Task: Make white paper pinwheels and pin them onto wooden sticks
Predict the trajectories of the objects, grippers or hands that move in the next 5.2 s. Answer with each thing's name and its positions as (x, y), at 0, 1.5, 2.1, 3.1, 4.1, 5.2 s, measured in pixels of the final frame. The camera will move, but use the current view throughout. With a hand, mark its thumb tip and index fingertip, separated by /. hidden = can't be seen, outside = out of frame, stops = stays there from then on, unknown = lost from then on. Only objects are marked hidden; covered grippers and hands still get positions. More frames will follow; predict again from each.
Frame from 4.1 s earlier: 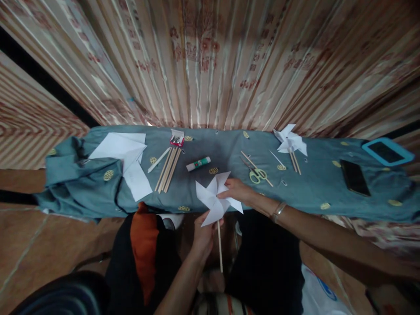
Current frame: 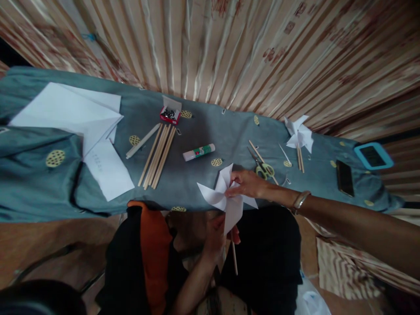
white paper pinwheel on a wooden stick: (228, 196) (226, 197) (227, 197) (236, 189) (253, 113) (257, 118)
left hand: (237, 217)/(237, 231) (232, 213)/(235, 226) (237, 216)/(238, 230) (251, 223)/(250, 233) (253, 147)/(249, 153) (250, 159)/(243, 154)
right hand: (225, 195)/(228, 191) (225, 195)/(229, 191) (225, 195)/(228, 190) (270, 170)/(256, 169) (235, 166)/(231, 169) (292, 134)/(285, 127)

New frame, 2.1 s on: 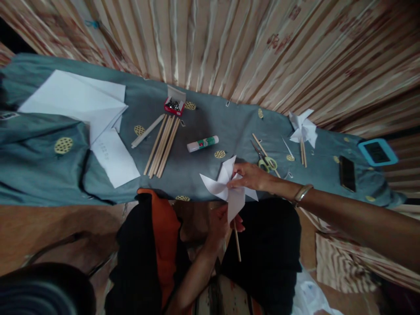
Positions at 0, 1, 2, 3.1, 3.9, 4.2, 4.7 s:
white paper pinwheel on a wooden stick: (230, 187) (240, 177) (259, 101) (263, 107) (266, 105) (270, 107) (265, 107)
left hand: (240, 205)/(240, 219) (255, 209)/(253, 219) (258, 135)/(254, 141) (254, 148)/(247, 144) (249, 148)/(246, 146) (252, 147)/(252, 147) (249, 150)/(246, 147)
right hand: (228, 185)/(230, 181) (274, 158)/(259, 159) (239, 155)/(235, 158) (298, 123)/(290, 118) (281, 134)/(271, 144) (273, 143)/(259, 148) (291, 134)/(270, 146)

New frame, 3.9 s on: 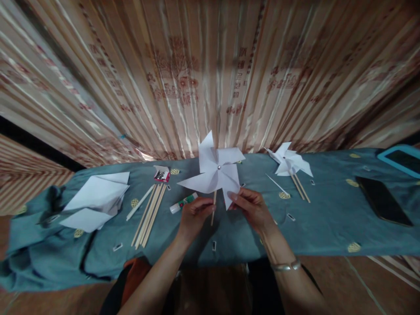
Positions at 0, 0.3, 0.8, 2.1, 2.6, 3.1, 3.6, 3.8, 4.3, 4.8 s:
white paper pinwheel on a wooden stick: (218, 170) (219, 172) (219, 170) (238, 184) (233, 180) (231, 178) (229, 177) (228, 176) (227, 177) (249, 204)
left hand: (216, 207)/(215, 204) (217, 206)/(218, 205) (217, 208)/(216, 204) (228, 223)/(228, 221) (227, 221)/(225, 218) (226, 218)/(225, 216) (227, 216)/(223, 213) (227, 215)/(223, 213) (224, 214)/(221, 215) (226, 235)/(226, 235)
right hand: (230, 195)/(230, 202) (219, 207)/(215, 211) (240, 193)/(233, 202) (254, 182)/(247, 184) (250, 184)/(245, 182) (246, 187)/(243, 185) (242, 187)/(241, 185) (242, 187)/(241, 185) (250, 186)/(245, 189) (287, 179)/(258, 174)

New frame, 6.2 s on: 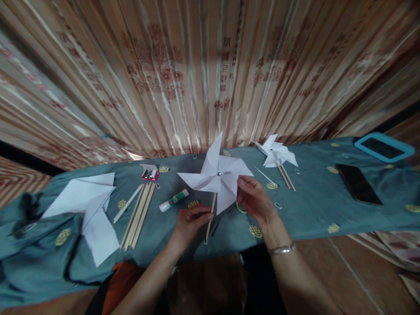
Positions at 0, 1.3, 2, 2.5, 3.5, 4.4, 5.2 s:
white paper pinwheel on a wooden stick: (219, 177) (214, 172) (207, 171) (208, 172) (212, 172) (208, 171) (210, 170)
left hand: (214, 215)/(213, 213) (209, 212)/(208, 209) (208, 207)/(207, 205) (211, 208)/(211, 207) (211, 210)/(209, 207) stops
right hand: (238, 181)/(237, 178) (235, 178)/(235, 174) (222, 188)/(224, 190) (218, 193)/(217, 195) (237, 181)/(238, 180) (208, 203)/(209, 202) (231, 183)/(233, 183)

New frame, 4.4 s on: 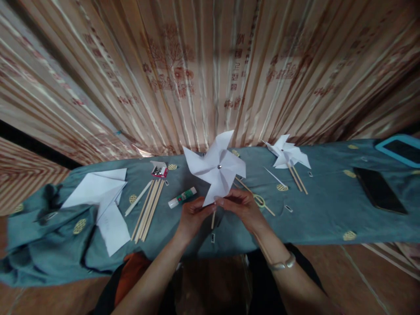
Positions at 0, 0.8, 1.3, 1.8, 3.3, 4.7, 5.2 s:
right hand: (218, 201)/(219, 201) (242, 182)/(243, 182) (227, 192)/(229, 195) (215, 200)/(215, 204) (228, 193)/(231, 195) (241, 181)/(240, 179) (227, 191)/(226, 189)

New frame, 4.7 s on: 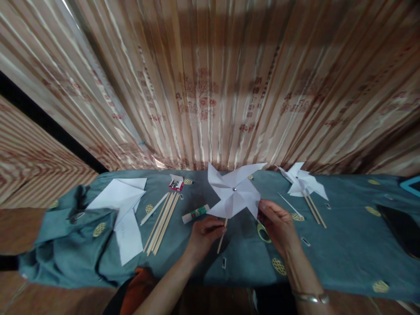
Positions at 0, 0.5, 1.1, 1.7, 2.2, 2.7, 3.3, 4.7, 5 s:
right hand: (260, 205)/(258, 203) (246, 214)/(244, 211) (236, 217)/(235, 222) (278, 202)/(277, 198) (262, 209)/(260, 209) (243, 216)/(243, 223) (229, 225)/(229, 229) (261, 208)/(257, 209) (262, 208)/(258, 210)

